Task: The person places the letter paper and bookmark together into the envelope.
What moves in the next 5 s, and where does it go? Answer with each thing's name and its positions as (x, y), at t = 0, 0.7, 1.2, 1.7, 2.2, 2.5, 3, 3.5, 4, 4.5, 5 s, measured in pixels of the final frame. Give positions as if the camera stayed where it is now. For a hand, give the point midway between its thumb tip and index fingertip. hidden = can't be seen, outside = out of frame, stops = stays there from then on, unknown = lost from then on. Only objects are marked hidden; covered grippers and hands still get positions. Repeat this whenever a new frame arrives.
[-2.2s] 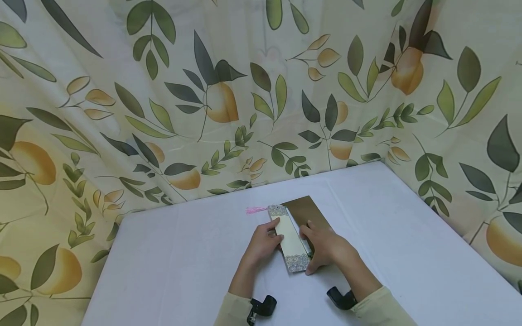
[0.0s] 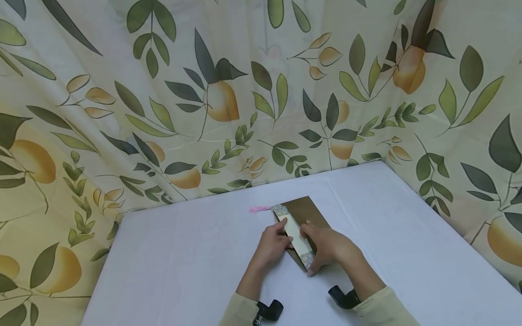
gold-brown envelope: (308, 225) (305, 229) (305, 229) (303, 230) (303, 230) (303, 230) (300, 231) (297, 234) stops
left hand: (299, 228) (296, 225) (297, 226) (299, 227) (299, 227) (299, 228) (284, 224) (274, 216) (276, 213) (282, 224) (281, 218)

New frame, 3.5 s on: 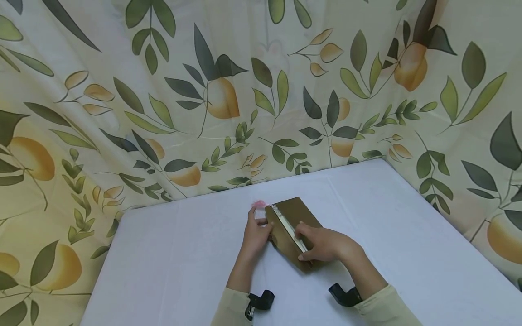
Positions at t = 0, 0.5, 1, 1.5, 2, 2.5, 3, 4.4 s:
floral letter paper with pink-tasseled bookmark: (290, 229) (288, 233) (287, 232) (289, 232) (288, 231) (279, 222) hidden hidden
left hand: (274, 214) (276, 211) (282, 222) (281, 216) (280, 219) (287, 218) (294, 220) (302, 227)
right hand: (307, 249) (308, 254) (307, 253) (306, 250) (303, 247) (304, 245) (306, 244) (309, 234)

